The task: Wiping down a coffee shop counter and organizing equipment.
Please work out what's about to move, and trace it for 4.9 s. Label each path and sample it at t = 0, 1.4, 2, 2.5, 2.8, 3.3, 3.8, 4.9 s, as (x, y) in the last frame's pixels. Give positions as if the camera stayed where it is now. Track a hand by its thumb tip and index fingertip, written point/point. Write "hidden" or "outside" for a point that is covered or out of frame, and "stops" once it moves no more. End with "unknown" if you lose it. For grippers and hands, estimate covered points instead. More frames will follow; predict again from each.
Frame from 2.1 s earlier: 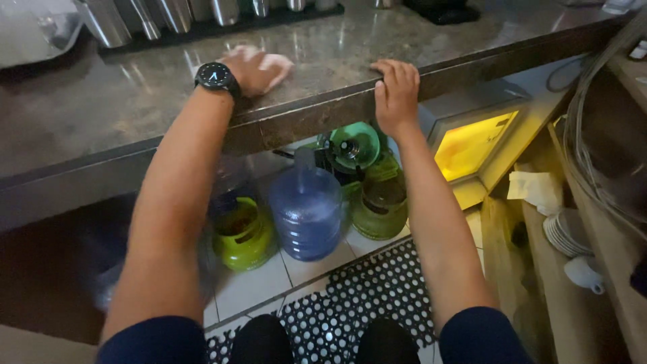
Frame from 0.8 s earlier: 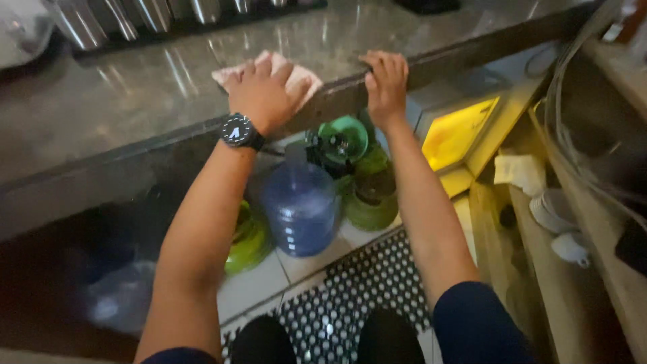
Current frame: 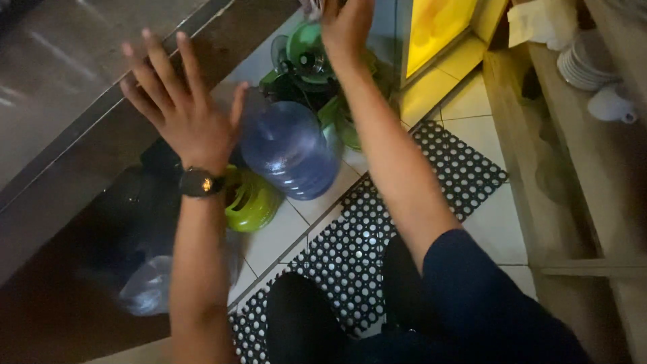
pink and white checked cloth: (314, 8) outside outside outside outside outside outside outside
left hand: (250, 68)/(177, 41) (238, 58)/(169, 35) (253, 57)/(190, 24) (247, 60)/(184, 31) (267, 67)/(192, 28) (252, 79)/(159, 53) (142, 23)/(40, 35) unknown
right hand: outside outside outside outside (279, 28)/(266, 3) (195, 7)/outside outside outside

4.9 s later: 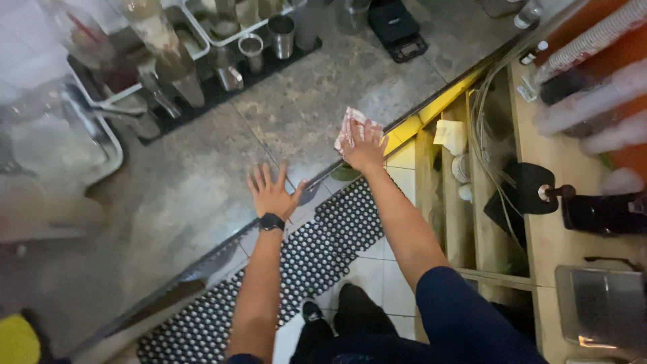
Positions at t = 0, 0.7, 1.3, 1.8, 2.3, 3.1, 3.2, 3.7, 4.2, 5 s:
pink and white checked cloth: (359, 131) (358, 140) (424, 135) (466, 124) (564, 73) (577, 52) (578, 51) (577, 47) (582, 44) (577, 39)
black digital scale: (397, 30) (397, 30) (397, 30) (397, 30) (506, 36) (512, 34) (512, 34) (517, 38) (532, 29) (532, 27)
left hand: (306, 183)/(287, 164) (264, 249)/(249, 222) (260, 253)/(240, 244) (428, 118)/(415, 93) (474, 71)/(472, 29) (476, 74)/(477, 23) (478, 76)/(478, 23) (498, 65)/(490, 20) (496, 68)/(486, 21) (490, 82)/(466, 38)
right hand: (342, 142)/(351, 122) (336, 151)/(344, 131) (407, 145)/(405, 119) (438, 147)/(459, 112) (533, 91)/(559, 63) (551, 79)/(571, 44) (551, 79)/(573, 42) (557, 76)/(567, 43) (559, 73)/(571, 41) (559, 65)/(577, 29)

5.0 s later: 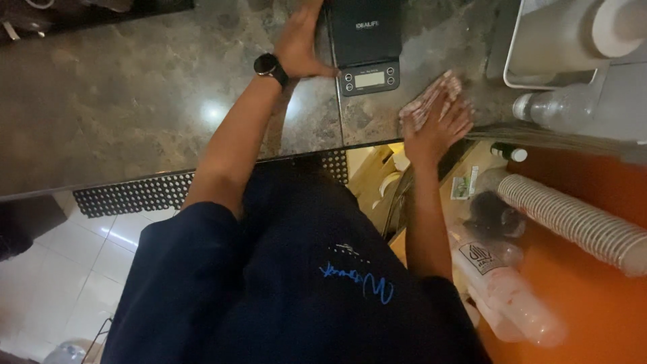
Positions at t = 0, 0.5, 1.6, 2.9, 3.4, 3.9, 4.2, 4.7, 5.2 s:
pink and white checked cloth: (435, 101) (440, 89) (433, 85) (312, 41) outside outside (244, 20) (301, 1) outside
black digital scale: (367, 40) (360, 42) (352, 37) outside stops
left hand: (337, 74)/outside (331, 67)/(326, 1) (326, 69)/outside outside outside outside outside outside outside
right hand: (405, 113)/(443, 91) (407, 98)/(448, 75) (401, 96)/(439, 72) (285, 52)/(311, 24) outside outside (228, 43)/(232, 4) (279, 9)/outside (262, 0)/outside

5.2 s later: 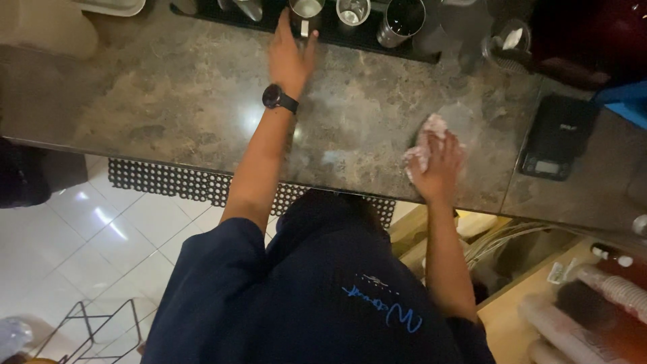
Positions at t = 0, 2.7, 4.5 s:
pink and white checked cloth: (433, 148) (446, 152) (395, 109)
left hand: (316, 34)/(286, 9) outside unknown
right hand: (410, 157)/(428, 132) (419, 155)/(447, 141) (370, 112)/(402, 96)

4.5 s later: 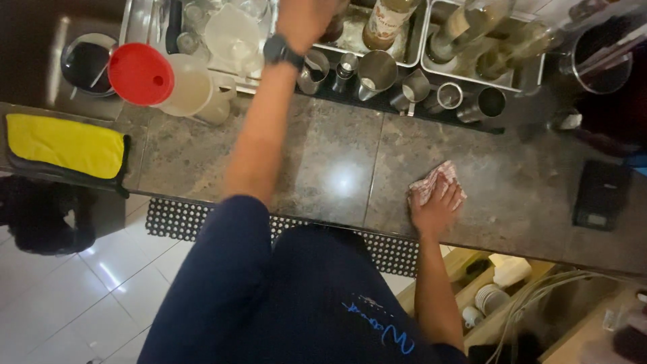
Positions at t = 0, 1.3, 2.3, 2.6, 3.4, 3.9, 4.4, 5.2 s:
pink and white checked cloth: (437, 186) (444, 185) (445, 184) (445, 181) (445, 184) (449, 180) (447, 192) (515, 234)
right hand: (414, 189)/(441, 174) (421, 189)/(448, 175) (420, 189)/(447, 173) (421, 187)/(447, 172) (421, 190)/(448, 175) (420, 186)/(448, 170) (419, 196)/(445, 179) (485, 235)/(515, 221)

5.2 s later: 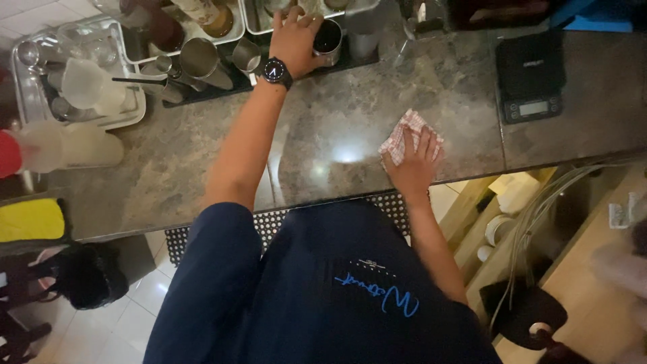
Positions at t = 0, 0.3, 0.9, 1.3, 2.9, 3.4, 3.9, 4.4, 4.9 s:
pink and white checked cloth: (411, 141) (421, 142) (462, 131) (352, 116) (269, 110) (286, 128) (174, 149) (297, 130) (242, 148)
left hand: (324, 56)/(319, 14) (332, 55)/(326, 15) (276, 160)/(249, 137) (226, 157)/(208, 133) (150, 136)/(141, 114) (153, 141)/(140, 117) (146, 135)/(138, 114) (156, 134)/(145, 111) (164, 140)/(153, 117)
right hand: (383, 152)/(407, 127) (393, 153)/(418, 129) (428, 133)/(476, 117) (327, 119)/(341, 95) (249, 109)/(264, 92) (285, 126)/(292, 120) (166, 165)/(156, 143) (282, 129)/(290, 114) (226, 155)/(229, 135)

